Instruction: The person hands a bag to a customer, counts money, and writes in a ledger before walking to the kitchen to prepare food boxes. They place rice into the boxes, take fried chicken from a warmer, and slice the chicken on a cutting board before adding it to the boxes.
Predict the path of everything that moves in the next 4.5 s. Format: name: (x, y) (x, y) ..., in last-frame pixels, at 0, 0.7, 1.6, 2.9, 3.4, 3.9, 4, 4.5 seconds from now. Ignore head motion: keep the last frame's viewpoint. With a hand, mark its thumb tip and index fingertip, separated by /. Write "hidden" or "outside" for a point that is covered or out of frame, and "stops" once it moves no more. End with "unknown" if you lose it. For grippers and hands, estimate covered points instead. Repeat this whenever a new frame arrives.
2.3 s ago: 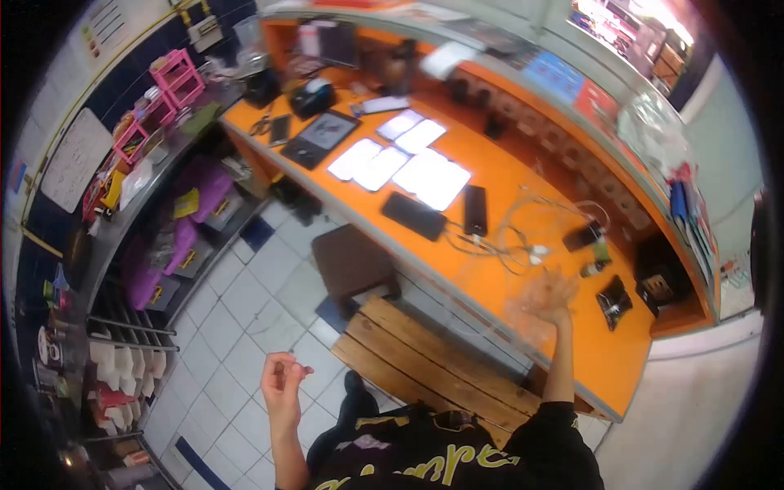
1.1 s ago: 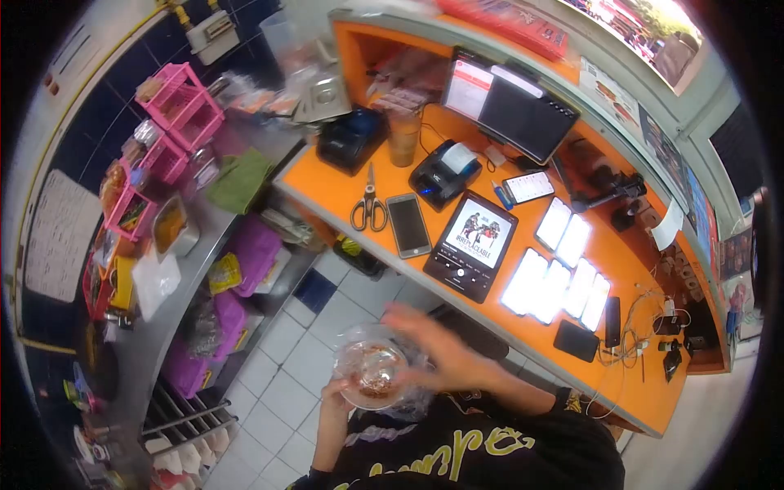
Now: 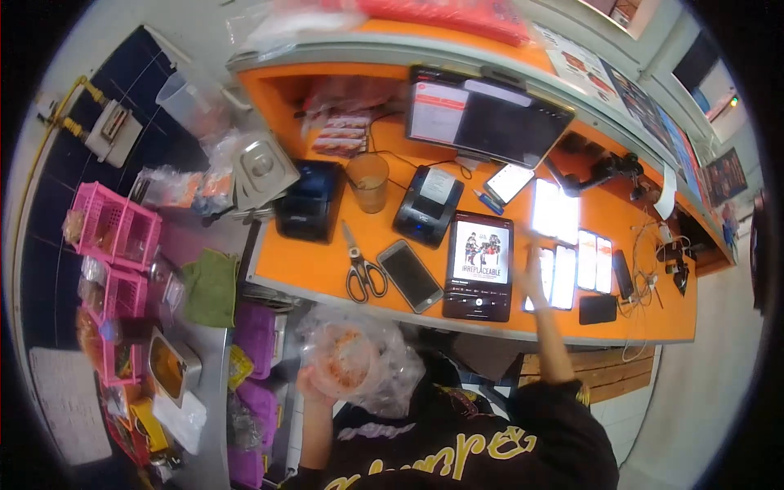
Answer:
clear plastic food tub in plastic bag: hidden (388, 415) outside outside hidden hidden hidden hidden
right hand: (507, 264)/(524, 233) (417, 415)/(426, 392) outside unknown

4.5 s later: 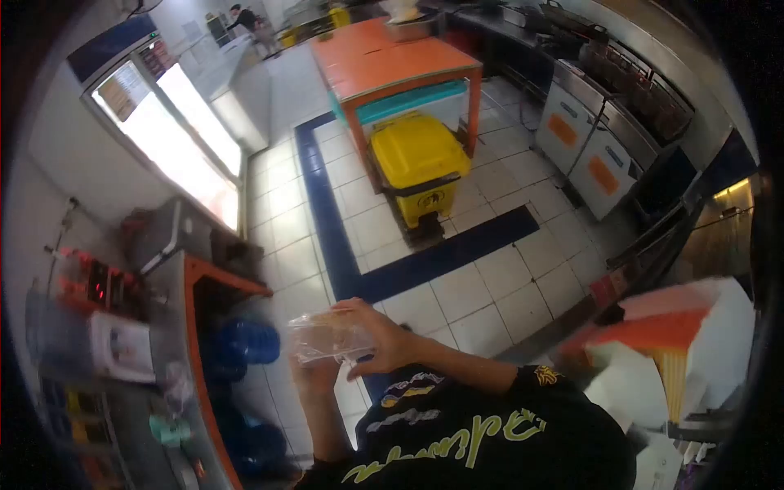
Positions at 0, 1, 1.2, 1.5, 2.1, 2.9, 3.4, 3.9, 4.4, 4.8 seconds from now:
clear plastic food tub in plastic bag: (331, 339) (425, 143) hidden hidden hidden hidden hidden hidden hidden hidden
left hand: (302, 333)/(317, 316) (353, 137)/(356, 137) (399, 142)/(402, 145) (471, 245)/(469, 252) outside/(638, 465) outside/(637, 481) unknown
right hand: (347, 360)/(339, 306) (444, 153)/(442, 171) (452, 229)/(452, 234) (490, 357)/(488, 357) (626, 456)/(626, 457) unknown

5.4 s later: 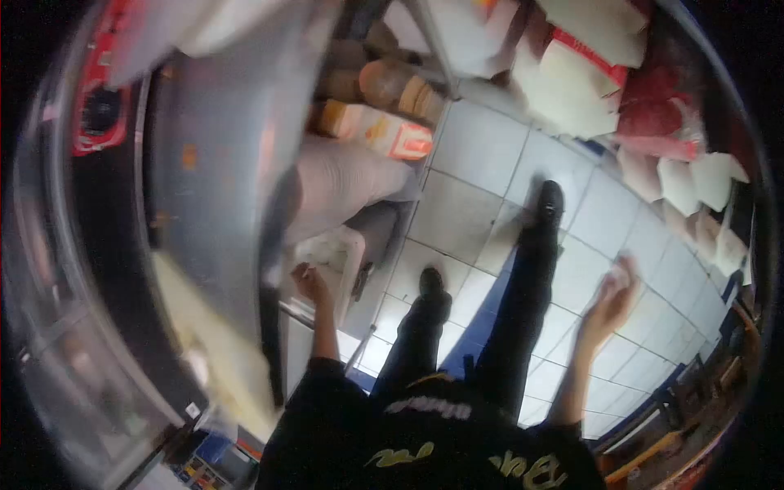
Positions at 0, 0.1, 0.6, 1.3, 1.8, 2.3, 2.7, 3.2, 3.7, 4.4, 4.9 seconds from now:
paper-wrapped rice ball: hidden hidden hidden (366, 292) (338, 336) (314, 372) (752, 285) hidden hidden hidden hidden
left hand: (311, 263)/(306, 261) (317, 257)/(315, 254) (336, 224)/(332, 219) (323, 251)/(320, 241) (335, 217)/(332, 215) (388, 310)/(368, 282) unknown
right hand: (616, 278)/(628, 261) (519, 297)/(528, 285) (457, 317)/(458, 310) (355, 304)/(371, 278) (316, 395)/(308, 384) (321, 390)/(316, 375) (747, 316)/(755, 245) unknown

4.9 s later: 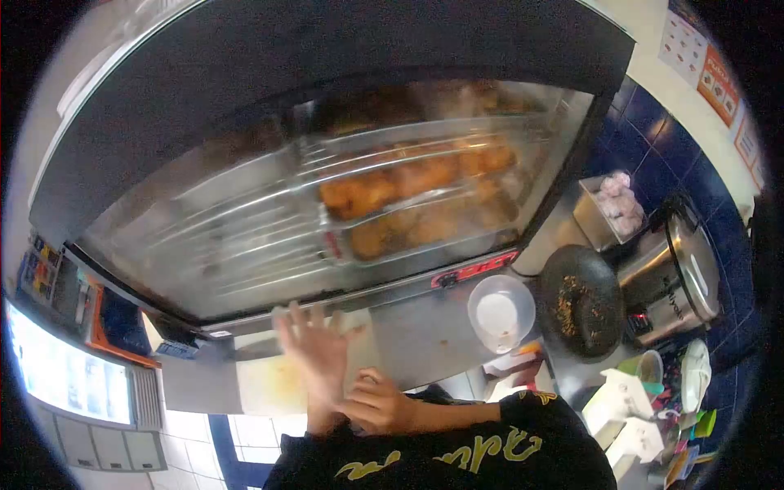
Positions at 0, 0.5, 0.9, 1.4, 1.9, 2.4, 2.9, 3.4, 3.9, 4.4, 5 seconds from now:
white-handled kitchen knife: (263, 349) (263, 349) (270, 349) (277, 348) (276, 346) (330, 361) (313, 369) (318, 374) (314, 381) (311, 377) (306, 387)
sliding glass warmer door: (435, 184) (441, 179) (272, 210) (233, 252) stops
fried chicken piece: hidden hidden hidden hidden (431, 209) (232, 394) (289, 372) stops
left hand: (278, 322)/(300, 296) (480, 325)/(470, 261) (541, 110)/(516, 101) (503, 88)/(495, 67) (401, 227)/(372, 171) (209, 403)/(201, 397) (253, 388)/(247, 383) (265, 347)/(250, 339) (257, 352)/(241, 343) (263, 350)/(243, 339) (250, 361)/(232, 351)
right hand: (349, 410)/(336, 398) (494, 191)/(503, 153) (336, 252)/(328, 201) (360, 343)/(348, 331) (299, 351)/(294, 339) (351, 386)/(349, 371) (325, 388)/(327, 377) (320, 383)/(330, 375) (312, 388)/(320, 378) (312, 392)/(319, 383) (305, 401)/(311, 389)

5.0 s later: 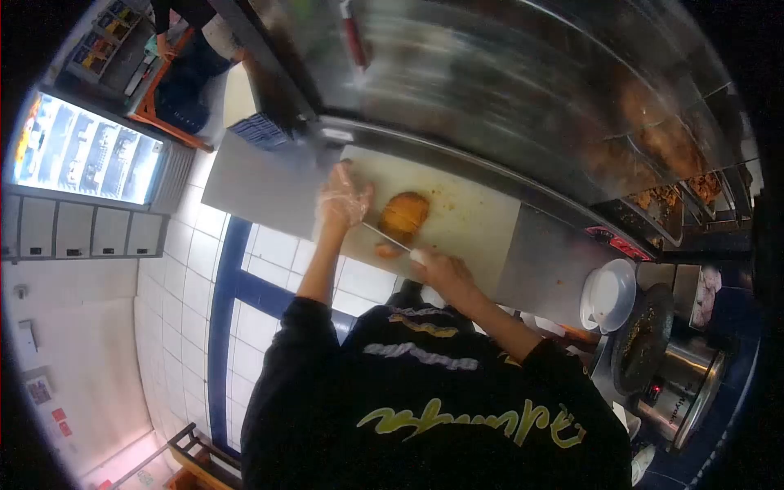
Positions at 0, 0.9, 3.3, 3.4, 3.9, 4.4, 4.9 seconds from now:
white-handled kitchen knife: (391, 239) (407, 206) (577, 484) outside (618, 449) (655, 402) (659, 392)
fried chicken piece: (402, 220) (402, 220) (598, 445) (582, 453) stops
left hand: (367, 186)/(348, 162) (382, 154)/(380, 148) (594, 447)/(607, 443) (579, 459)/(587, 456) (741, 311)/(748, 303) unknown
right hand: (414, 267)/(423, 254) (433, 229)/(444, 221) (535, 475)/(537, 478) (554, 481)/(555, 486) (579, 450)/(576, 448) (612, 424)/(610, 415) (616, 414)/(609, 409)

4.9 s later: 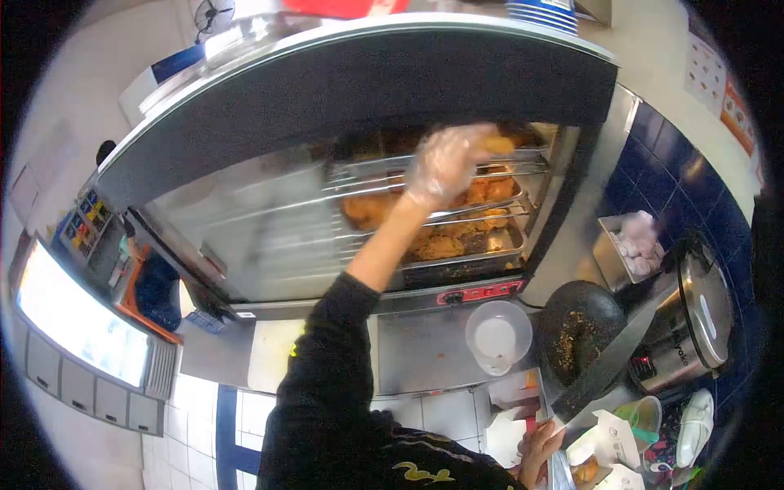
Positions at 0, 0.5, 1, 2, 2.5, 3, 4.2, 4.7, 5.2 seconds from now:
white-handled kitchen knife: (600, 370) (399, 360) (313, 351) (312, 363) (300, 375) (309, 379) (299, 342) (306, 341) (323, 328)
fried chicken piece: (492, 145) (321, 357) (303, 350) stops
left hand: (471, 148)/(481, 131) (320, 354)/(316, 344) (260, 327)/(256, 321) (283, 344)/(271, 335) (272, 344)/(261, 339) (282, 354)/(272, 348) (274, 326)/(272, 326) (286, 339)/(284, 340) (310, 379)/(310, 339)
right hand: (554, 423)/(548, 423) (420, 401)/(427, 389) (332, 361)/(343, 353) (330, 366)/(341, 360) (322, 372)/(332, 366) (331, 375)/(339, 369) (320, 346)/(331, 339) (323, 347)/(332, 341) (354, 339)/(363, 331)

